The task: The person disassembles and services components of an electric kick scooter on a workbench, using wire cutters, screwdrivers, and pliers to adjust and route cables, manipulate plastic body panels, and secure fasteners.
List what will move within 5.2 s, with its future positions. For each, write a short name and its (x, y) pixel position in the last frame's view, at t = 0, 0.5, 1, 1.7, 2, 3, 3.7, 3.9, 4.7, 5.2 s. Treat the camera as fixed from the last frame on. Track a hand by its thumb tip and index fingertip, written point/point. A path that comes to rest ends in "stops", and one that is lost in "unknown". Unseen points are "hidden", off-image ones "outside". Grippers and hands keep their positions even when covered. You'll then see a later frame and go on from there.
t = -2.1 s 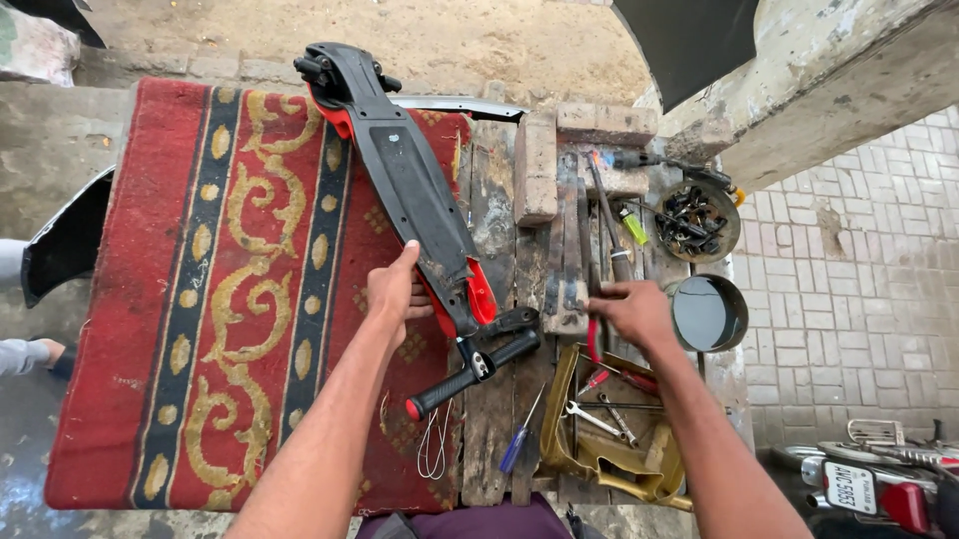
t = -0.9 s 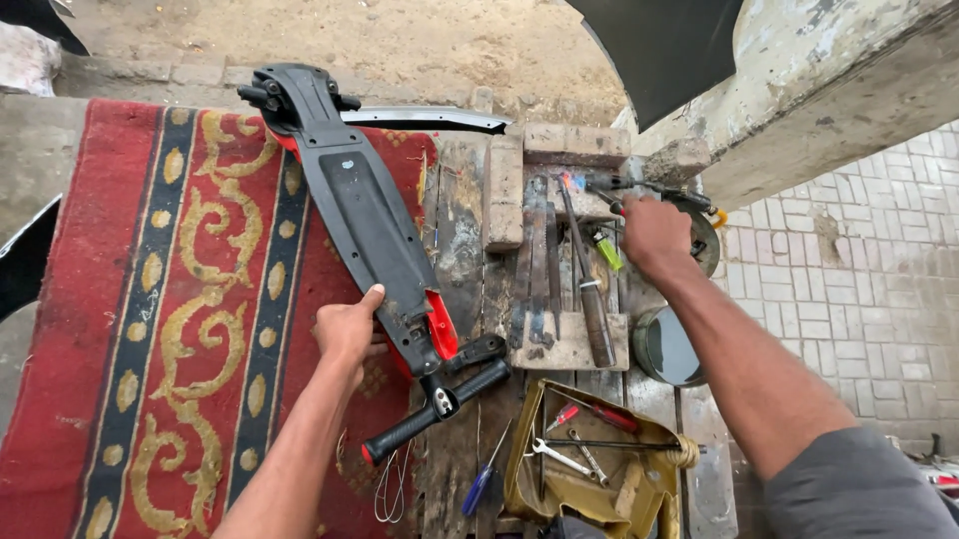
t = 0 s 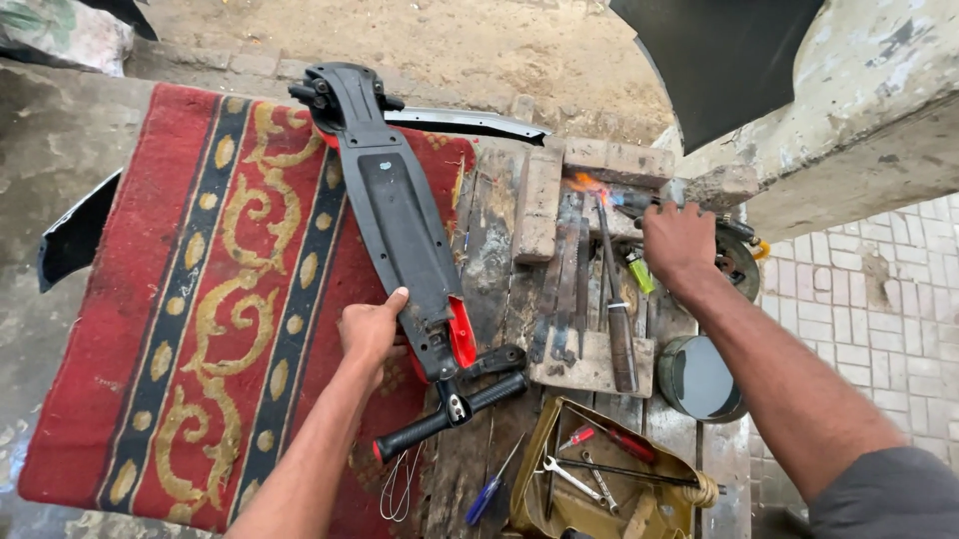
black and red kick scooter: (402, 234) (401, 233) (401, 233) (400, 232) (402, 232) (378, 243) stops
red-handled long-nose pliers: (640, 220) (644, 219) (644, 217) (639, 218) (636, 218) (449, 339) (440, 352) (433, 351) (411, 353) (407, 344)
left hand: (408, 293)/(394, 315) (408, 292)/(393, 313) (407, 290)/(393, 312) (408, 287)/(393, 311) (407, 285)/(390, 311) (377, 307)/(377, 315) (377, 313)/(378, 316) stops
right hand: (655, 232)/(657, 215) (659, 230)/(663, 224) (659, 228)/(665, 229) (654, 223)/(658, 218) (654, 229)/(655, 218) (457, 367)/(456, 343) (452, 383)/(451, 367) (450, 389)/(451, 373) (421, 388)/(426, 383) (426, 374)/(434, 373)

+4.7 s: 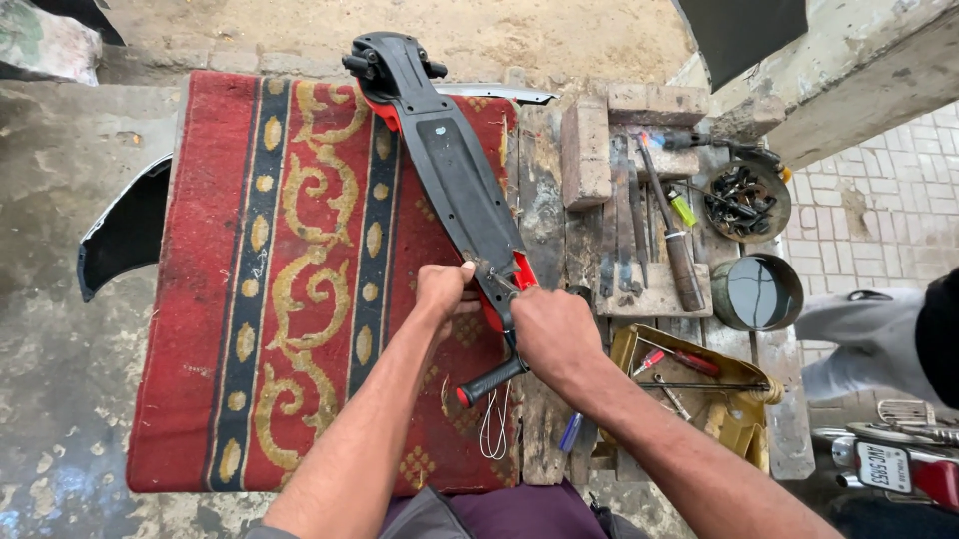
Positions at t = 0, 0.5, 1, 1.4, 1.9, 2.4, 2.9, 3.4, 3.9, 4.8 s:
red-handled long-nose pliers: (514, 292) (510, 283) (511, 283) (511, 286) (548, 288) (535, 310) stops
right hand: (531, 321)/(531, 318) (535, 307)/(538, 307) (538, 304)/(535, 303) (536, 309)/(535, 305) (569, 317)/(562, 310) (538, 329)/(529, 299) (540, 329)/(526, 306) (547, 328)/(530, 306) stops

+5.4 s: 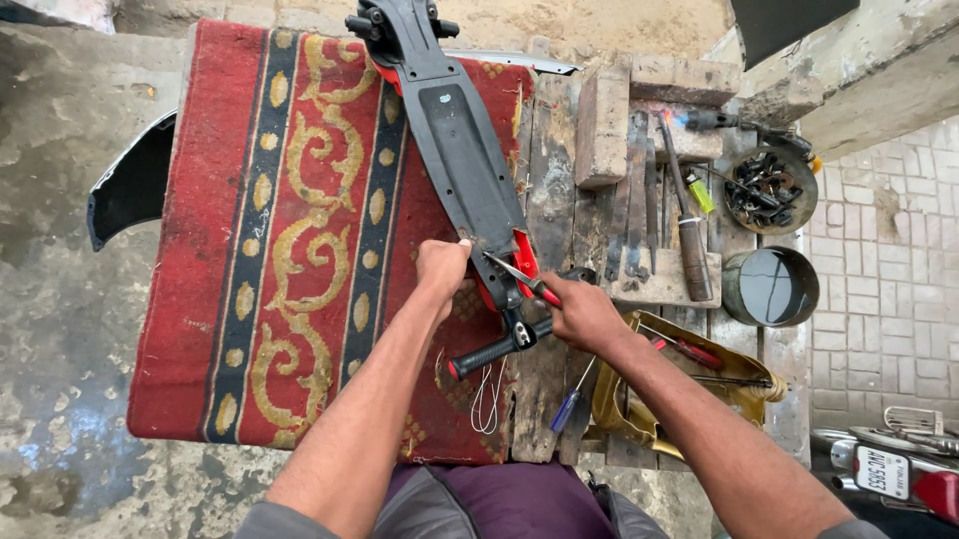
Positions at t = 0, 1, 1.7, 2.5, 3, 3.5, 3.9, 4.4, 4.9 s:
red-handled long-nose pliers: (536, 286) (535, 284) (531, 290) (532, 290) (531, 289) (530, 290) (533, 291) (595, 273) (675, 295)
left hand: (470, 245)/(466, 250) (472, 243)/(463, 249) (467, 245)/(461, 251) (467, 249)/(466, 255) (462, 252)/(464, 258) (461, 253)/(463, 259) (463, 252)/(466, 260) (479, 239)/(476, 251) (489, 237)/(473, 245)
right hand: (548, 310)/(535, 285) (546, 311)/(533, 284) (546, 312)/(532, 288) (551, 312)/(535, 287) (552, 312)/(536, 286) (548, 315)/(535, 288) (548, 315)/(535, 289) (586, 283)/(590, 256) (664, 305)/(698, 286)

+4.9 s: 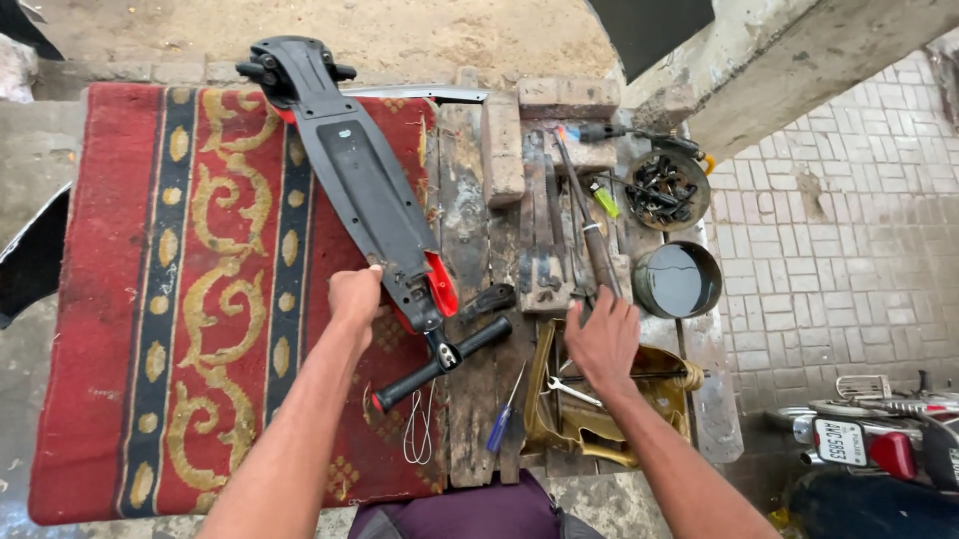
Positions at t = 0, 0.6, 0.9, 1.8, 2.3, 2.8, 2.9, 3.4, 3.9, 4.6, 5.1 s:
left hand: (383, 267)/(374, 276) (395, 259)/(391, 271) (393, 260)/(391, 271) (385, 265)/(395, 275) (388, 264)/(399, 277) (390, 264)/(399, 279) (390, 264)/(399, 276) (391, 263)/(398, 275) (388, 264)/(392, 286) (393, 266)/(399, 278) (394, 264)/(400, 274)
right hand: (574, 311)/(603, 289) (654, 271)/(662, 292) (657, 272)/(666, 294) (433, 301)/(396, 273) (442, 296)/(406, 262) (444, 312)/(410, 244) (433, 331)/(401, 263) (434, 326)/(398, 257) (432, 336)/(403, 264) (433, 351)/(397, 273) (439, 340)/(404, 263)

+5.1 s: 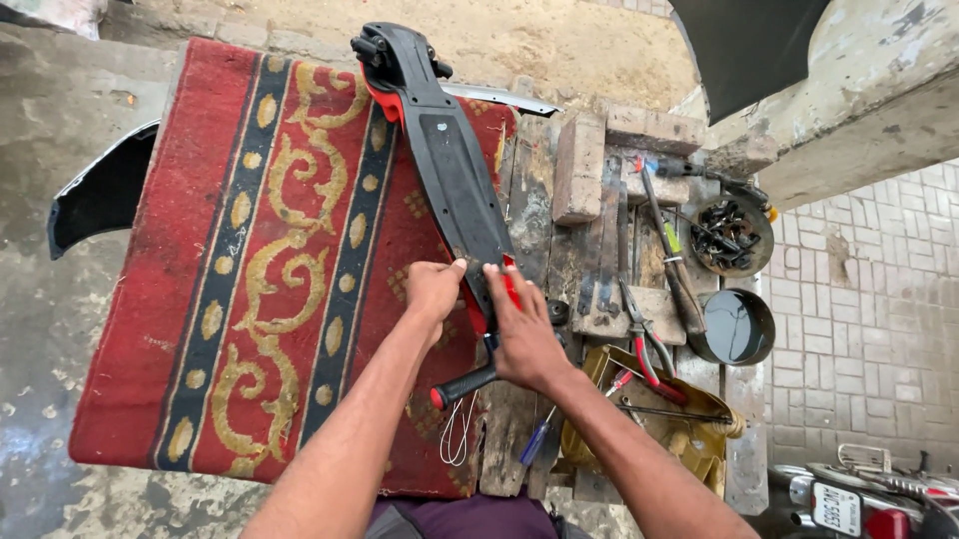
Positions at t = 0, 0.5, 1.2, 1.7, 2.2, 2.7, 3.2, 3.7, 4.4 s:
red-handled long-nose pliers: (640, 328) (640, 328) (637, 319) (685, 276) (679, 290) (656, 305) (693, 246) (673, 183) (673, 189)
wooden-handled soldering iron: (670, 253) (670, 253) (670, 253) (676, 247) (667, 246) (640, 269) stops
left hand: (471, 266)/(473, 275) (463, 265)/(462, 272) (489, 287)/(475, 276) (478, 289)/(469, 289) (478, 289)/(466, 286) (479, 292)/(466, 286) (486, 290)/(464, 278) stops
right hand: (508, 348)/(491, 267) (510, 346)/(484, 272) (628, 341)/(651, 318) (670, 298)/(680, 291) (660, 301)/(686, 294) (636, 319)/(657, 309) (667, 242)/(671, 249) (678, 207)/(671, 185) (676, 215)/(673, 210)

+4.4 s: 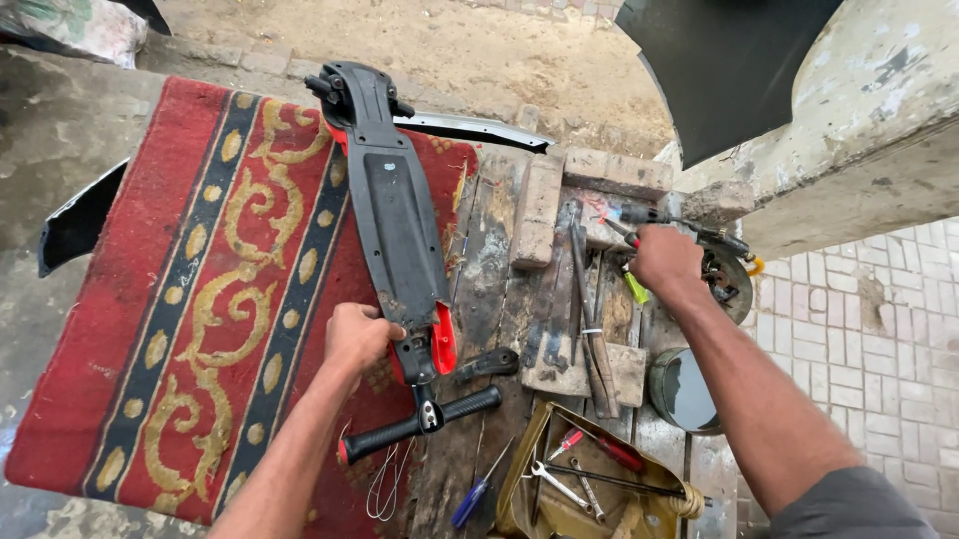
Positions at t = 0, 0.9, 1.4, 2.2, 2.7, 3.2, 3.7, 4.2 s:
red-handled long-nose pliers: (631, 237) (633, 233) (628, 221) (640, 222) (633, 233) (619, 246) (439, 325) (403, 333)
left hand: (408, 339)/(386, 319) (408, 337)/(386, 317) (407, 340)/(388, 319) (403, 338)/(392, 323) (409, 337)/(389, 319) (411, 340)/(401, 318) (415, 338)/(407, 315) (407, 343)/(403, 323)
right hand: (640, 262)/(639, 256) (640, 249)/(645, 256) (647, 235)/(649, 238) (641, 241)/(653, 242) (618, 244)/(651, 255) (609, 258)/(632, 279) (434, 332)/(463, 323) (410, 342)/(440, 343)

